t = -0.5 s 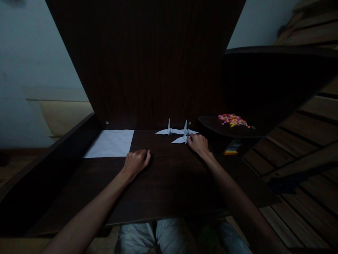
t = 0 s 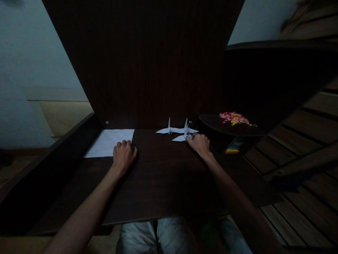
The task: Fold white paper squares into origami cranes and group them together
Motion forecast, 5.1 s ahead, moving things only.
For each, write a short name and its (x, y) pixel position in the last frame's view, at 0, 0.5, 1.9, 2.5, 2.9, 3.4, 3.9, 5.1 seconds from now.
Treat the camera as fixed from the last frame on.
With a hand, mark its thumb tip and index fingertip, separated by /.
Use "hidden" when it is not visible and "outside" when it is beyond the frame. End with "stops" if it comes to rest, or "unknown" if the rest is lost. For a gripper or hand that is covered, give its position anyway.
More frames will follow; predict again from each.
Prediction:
white paper square: (112, 143) (112, 143) (127, 122) (151, 150) (156, 146) (157, 146) (155, 150) (155, 162)
left hand: (136, 147)/(129, 145) (130, 148)/(127, 149) (118, 129)/(117, 127) (129, 141)/(126, 142) (138, 144)/(137, 140) (137, 144)/(135, 139) (145, 154)/(141, 146) (150, 167)/(150, 165)
right hand: (188, 137)/(192, 139) (190, 137)/(191, 138) (191, 135)/(190, 138) (169, 148)/(168, 144) (173, 143)/(173, 140) (175, 143)/(177, 147) (174, 145)/(174, 146) (164, 177)/(161, 167)

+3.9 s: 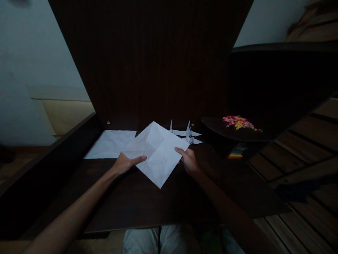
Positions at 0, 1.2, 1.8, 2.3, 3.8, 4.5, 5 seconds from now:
white paper square: (156, 153) (156, 165) (155, 170) (158, 167) (158, 168) (159, 171) (159, 173)
left hand: (145, 157)/(142, 148) (150, 170)/(151, 168) (152, 186)/(153, 171) (149, 175)/(150, 172) (153, 172)/(152, 158) (154, 173)/(154, 153) (155, 166)/(155, 169)
right hand: (175, 148)/(176, 149) (165, 181)/(161, 170) (164, 184)/(162, 173) (165, 178)/(165, 150) (166, 168)/(164, 159) (166, 165)/(165, 157) (167, 164)/(165, 158)

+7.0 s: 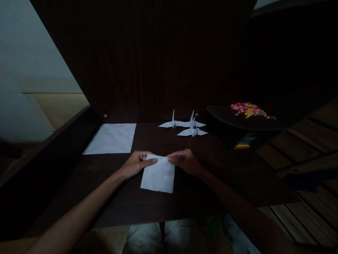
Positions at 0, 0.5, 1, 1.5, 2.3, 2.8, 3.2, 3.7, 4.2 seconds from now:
white paper square: (159, 174) (160, 161) (160, 151) (159, 150) (159, 160) (166, 161) stops
left hand: (158, 161)/(158, 161) (156, 155)/(155, 148) (153, 155)/(151, 142) (155, 163)/(152, 139) (147, 147)/(153, 148) (151, 156)/(160, 152) (157, 160)/(161, 149) (156, 158)/(160, 148) (158, 161)/(162, 154)
right hand: (169, 160)/(166, 159) (169, 154)/(171, 155) (174, 152)/(172, 142) (173, 153)/(172, 145) (172, 158)/(169, 143) (170, 153)/(169, 149) stops

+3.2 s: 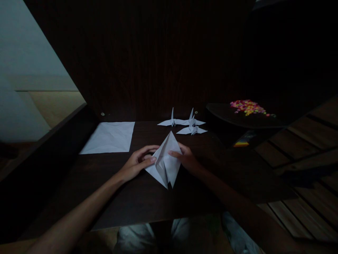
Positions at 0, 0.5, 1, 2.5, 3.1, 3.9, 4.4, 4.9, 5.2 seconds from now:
white paper square: (166, 161) (165, 160) (165, 160) (159, 153) (158, 155) (160, 152) (159, 152) (159, 161) (161, 164)
left hand: (156, 159)/(160, 148) (155, 157)/(159, 147) (158, 160)/(161, 152) (152, 154)/(151, 142) (153, 154)/(150, 142) (155, 156)/(154, 150) (154, 157)/(154, 151) (156, 160)/(159, 156) (157, 161)/(160, 157)
right hand: (169, 152)/(167, 147) (169, 152)/(167, 148) (168, 153)/(168, 149) (167, 161)/(166, 147) (168, 155)/(167, 144) (171, 149)/(171, 144) (170, 149)/(170, 145) (168, 154)/(167, 141) (171, 162)/(159, 151)

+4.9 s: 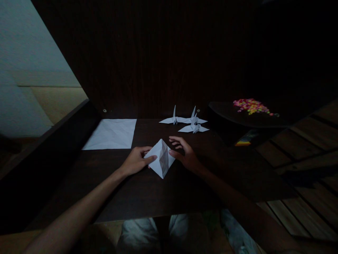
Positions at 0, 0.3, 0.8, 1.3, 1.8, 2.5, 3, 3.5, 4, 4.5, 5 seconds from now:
white paper square: (161, 158) (163, 161) (162, 160) (163, 158) (160, 155) (157, 157) (158, 159) (157, 163) (157, 165) (162, 163) (161, 156)
left hand: (158, 158)/(160, 153) (158, 158)/(162, 154) (159, 157)/(161, 148) (157, 155)/(160, 147) (154, 152)/(154, 147) (150, 152)/(151, 149) (155, 152)/(156, 150) (158, 161)/(160, 151) (156, 162)/(163, 157) (156, 165)/(164, 154) (154, 160)/(158, 155)
right hand: (170, 151)/(169, 138) (173, 159)/(161, 148) (164, 170)/(160, 148) (175, 163)/(173, 143) (174, 154)/(171, 147) (174, 152)/(172, 149) (174, 150)/(170, 147) (166, 160)/(164, 154) (168, 163)/(163, 157) (167, 156)/(166, 154) (166, 159)/(164, 152)

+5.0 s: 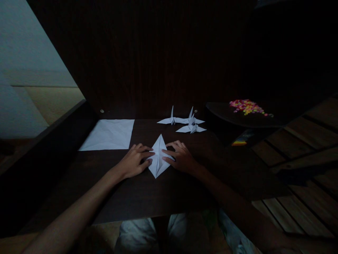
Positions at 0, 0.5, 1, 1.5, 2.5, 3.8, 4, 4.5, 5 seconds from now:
left hand: (151, 160)/(156, 155) (158, 167)/(160, 152) (158, 175)/(158, 149) (156, 168)/(159, 150) (157, 158)/(149, 137) (154, 167)/(156, 147) (154, 165)/(155, 144) (146, 159)/(155, 158) (152, 158)/(153, 156)
right hand: (164, 159)/(161, 152) (163, 160)/(159, 153) (162, 166)/(159, 152) (160, 177)/(159, 150) (166, 155)/(163, 143) (163, 155)/(164, 155) (163, 155)/(163, 154) (162, 170)/(160, 154) (163, 180)/(157, 153)

